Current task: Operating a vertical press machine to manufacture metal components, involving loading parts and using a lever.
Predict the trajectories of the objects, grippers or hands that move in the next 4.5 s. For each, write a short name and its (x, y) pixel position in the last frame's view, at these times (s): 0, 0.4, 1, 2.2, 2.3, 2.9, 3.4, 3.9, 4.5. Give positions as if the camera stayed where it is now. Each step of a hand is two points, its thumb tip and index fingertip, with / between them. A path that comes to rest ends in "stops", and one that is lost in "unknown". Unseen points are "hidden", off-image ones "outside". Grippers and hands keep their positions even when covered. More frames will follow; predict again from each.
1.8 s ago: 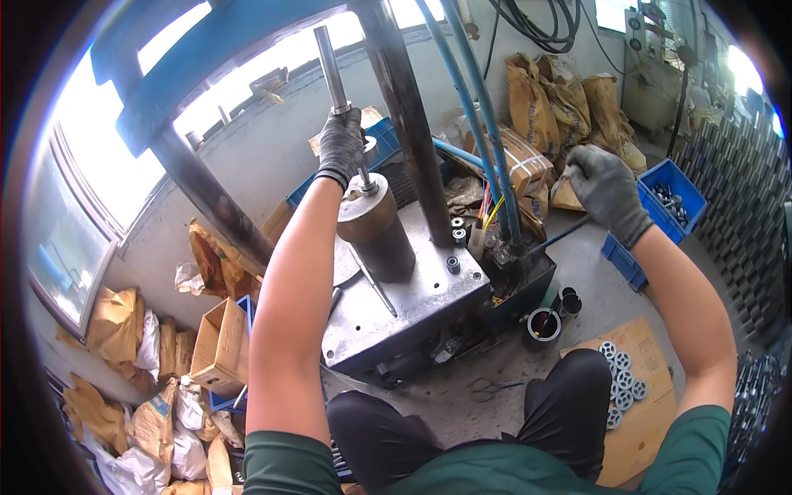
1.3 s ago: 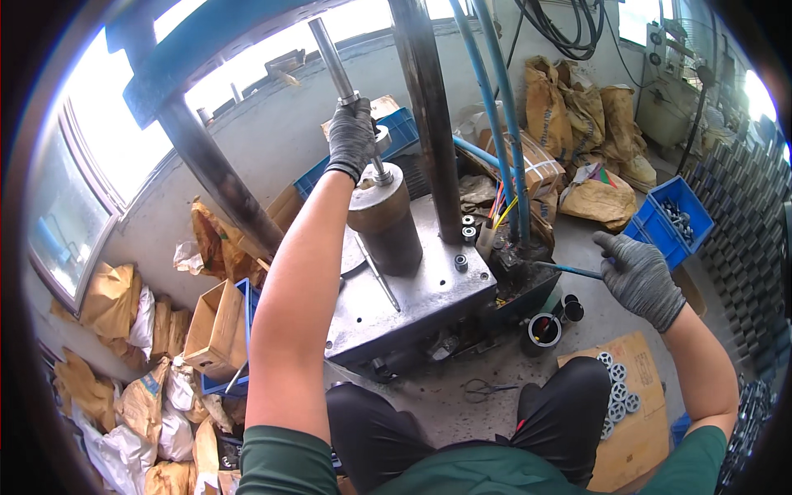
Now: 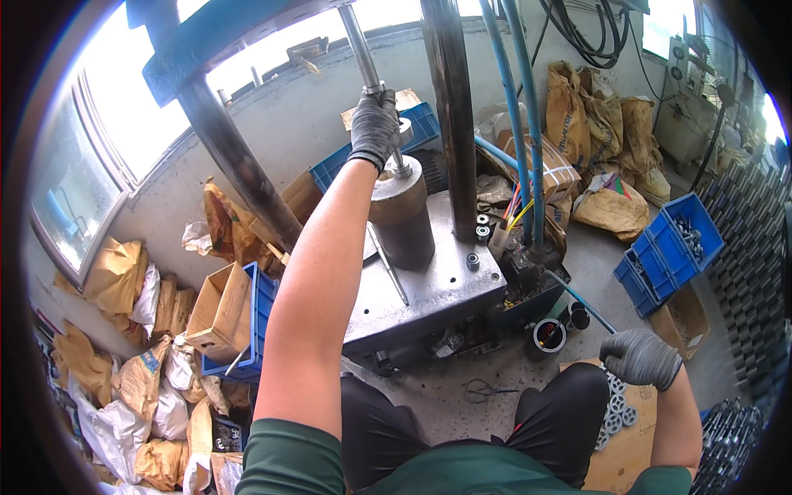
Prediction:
steel sleeve tube: (358, 45) (357, 44) (360, 47) (363, 47) (362, 47) (360, 48) (361, 49) (362, 52) (366, 59)
right hand: (613, 363)/(608, 357) (611, 360)/(605, 355) (613, 363)/(610, 360) (612, 363)/(602, 354) (611, 371)/(606, 366) (615, 351)/(609, 343) (615, 360)/(608, 354) (613, 359)/(607, 350) (615, 347)/(607, 338)

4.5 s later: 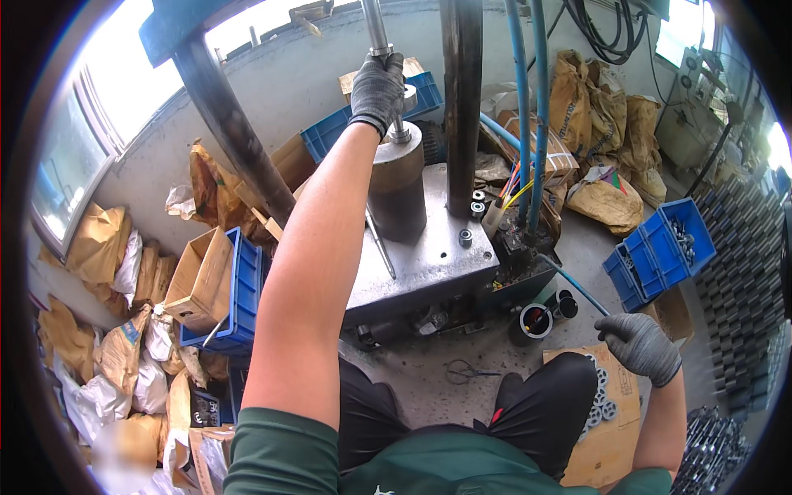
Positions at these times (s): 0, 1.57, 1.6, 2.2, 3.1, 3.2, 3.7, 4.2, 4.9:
blue press lever with chrome knob: (580, 290) (598, 282) stops
steel shaft with fitted gear: (394, 99) (449, 310) (449, 311) (459, 367) (471, 329) (489, 336) (603, 358) (596, 457) (598, 450)
steel sleeve tube: (374, 20) (401, 260) stops
left hand: (401, 54)/(397, 62) (432, 275)/(448, 286) (431, 275)/(448, 286) (455, 331)/(470, 352) (437, 334)/(458, 338) (448, 334)/(464, 341) (443, 311)/(459, 313) (446, 350)/(451, 354) (472, 342)/(473, 338)
right hand: (608, 340)/(600, 330) (545, 320)/(539, 311) (530, 319)/(525, 311) (491, 307)/(488, 296) (482, 321)/(483, 313) (493, 327)/(493, 317) (604, 362)/(602, 358) (599, 455)/(603, 451) (600, 447)/(606, 447)

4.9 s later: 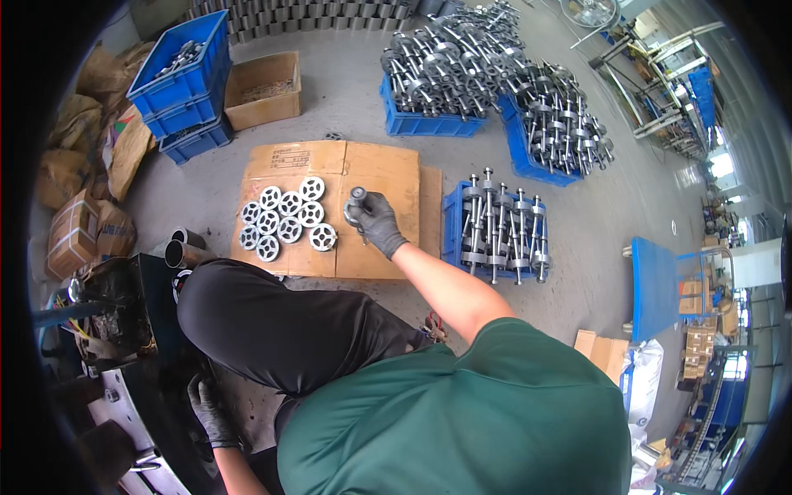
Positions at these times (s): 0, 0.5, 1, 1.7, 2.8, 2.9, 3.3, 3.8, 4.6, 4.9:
steel shaft with fitted gear: (356, 213) (427, 218) (522, 207) (475, 192) hidden hidden hidden hidden hidden hidden
stepped steel shaft: (142, 466) (142, 466) (142, 466) (142, 466) (142, 466) (142, 466) (142, 466) (142, 466) outside outside
left hand: (201, 383)/(201, 376) (204, 378)/(203, 370) (212, 387)/(209, 378) (221, 392)/(215, 382) (205, 386)/(190, 373) (195, 398)/(179, 385) (154, 458)/(147, 450) (158, 455)/(153, 463) outside unknown
right hand: (352, 210)/(357, 200) (442, 183)/(435, 188) (530, 170)/(532, 176) (470, 179)/(473, 169) (178, 252)/(175, 241) (147, 323)/(145, 313) (142, 427)/(138, 435) (114, 382)/(106, 386) (118, 384)/(112, 377) (118, 383)/(112, 377)

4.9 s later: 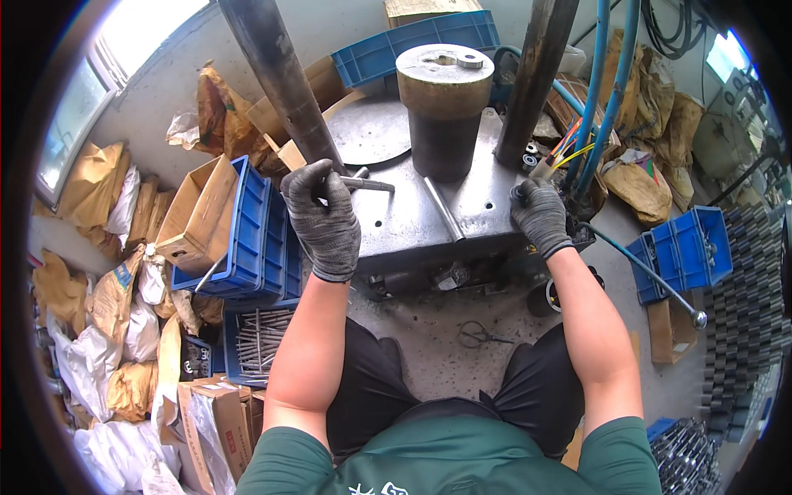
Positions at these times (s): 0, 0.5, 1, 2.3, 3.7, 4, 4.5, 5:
stepped steel shaft: (346, 182) (362, 171) (463, 173) (531, 261) (592, 418) (598, 415) (583, 407) (600, 377)
small metal bearing ring: (519, 193) (519, 195) (521, 194) (549, 238) hidden hidden hidden hidden
round slotted metal gear: (578, 412) (578, 412) (578, 412) (578, 412) (578, 412) (578, 412) (592, 402) (605, 398)
left hand: (330, 175)/(323, 163) (387, 171)/(380, 162) (454, 211)/(455, 202) (432, 193)/(430, 189) (411, 193)/(408, 179) (412, 196)/(409, 182) (415, 197)/(412, 183) (428, 204)/(427, 189)
right hand: (517, 199)/(524, 193) (519, 205)/(521, 197) (535, 192)/(532, 188) (525, 245)/(528, 252) (599, 410)/(596, 413) (601, 404)/(596, 407) (578, 403)/(590, 408) (582, 403)/(587, 396)

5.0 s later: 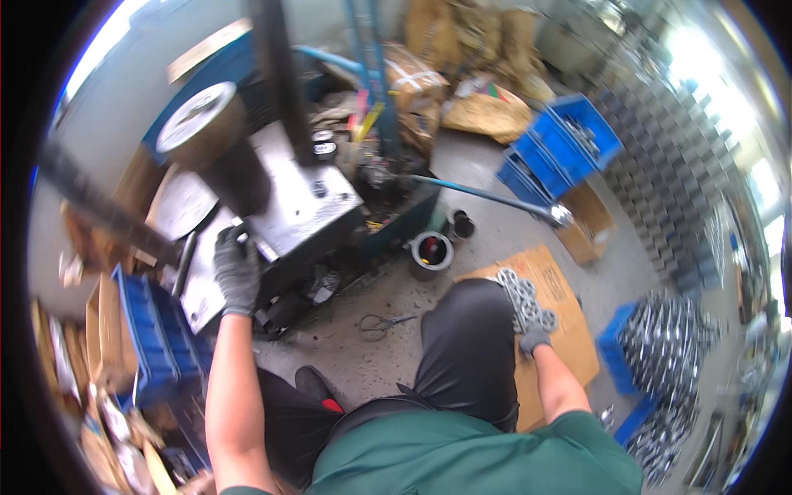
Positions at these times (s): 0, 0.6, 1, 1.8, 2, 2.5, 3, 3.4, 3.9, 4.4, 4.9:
steel sleeve tube: (260, 244) (260, 244) (260, 244) (260, 244) (260, 244) (260, 244) (238, 239) (219, 225) (158, 218) (149, 253) hidden
stepped steel shaft: (522, 308) (515, 256) (376, 233) (323, 262) (304, 284) (308, 309) (291, 291) (279, 291) (238, 257) (242, 254) (128, 130)
small metal bearing ring: hidden hidden (371, 223) (311, 249) (289, 268) (296, 297) (269, 273) (265, 278) (213, 246) (212, 254) (106, 123)
round slotted metal gear: (543, 322) (478, 307) (399, 287) (362, 312) (352, 331) (361, 364) (337, 328) (319, 331) (290, 280) (283, 255) (163, 134)
left hand: (248, 240)/(242, 226) (262, 236)/(248, 221) (273, 242)/(252, 223) (343, 283)/(339, 262) (329, 294)/(329, 285) (335, 320)/(336, 314) (307, 291)/(307, 287) (299, 295)/(297, 288) (258, 250)/(251, 234) (275, 246)/(276, 234) (153, 117)/(158, 110)
right hand: (522, 337)/(525, 328) (519, 284)/(517, 274) (376, 284)/(377, 273) (341, 298)/(350, 294) (342, 292)/(348, 293) (344, 289)/(348, 287) (359, 281)/(360, 278) (360, 284)/(360, 280) (290, 270)/(294, 284) (289, 221)/(264, 246) (292, 278)/(288, 268)

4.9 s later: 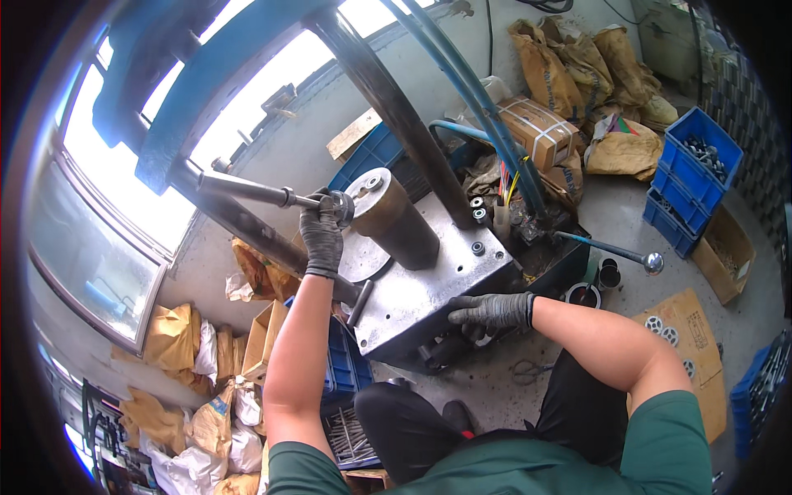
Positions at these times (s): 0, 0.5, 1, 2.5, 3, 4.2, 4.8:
blue press lever with chrome knob: (603, 246) (603, 246) (603, 246) (599, 270) (597, 269) (581, 214) (597, 263)
steel sleeve tube: (241, 188) (275, 123) (297, 115) (316, 107) (322, 106) (320, 114) (326, 117)
stepped steel shaft: (308, 203) (326, 165) (340, 162) (341, 152) stops
small metal bearing ring: (286, 197) (306, 147) (322, 144) (328, 136) (330, 135) (332, 141) (331, 141)
round slotted metal gear: (340, 208) (354, 185) (366, 183) stops
left hand: (329, 195)/(331, 190) (347, 164)/(342, 168) (359, 173)/(358, 170) (352, 155)/(356, 158) (353, 154)/(358, 157) (356, 157)/(338, 146) (353, 160)/(320, 144)
right hand: (450, 319)/(450, 312) (468, 331)/(472, 309) (496, 340)/(495, 324) (624, 328)/(634, 319) (622, 329)/(634, 320) (598, 146)/(593, 139) (635, 313)/(626, 308)

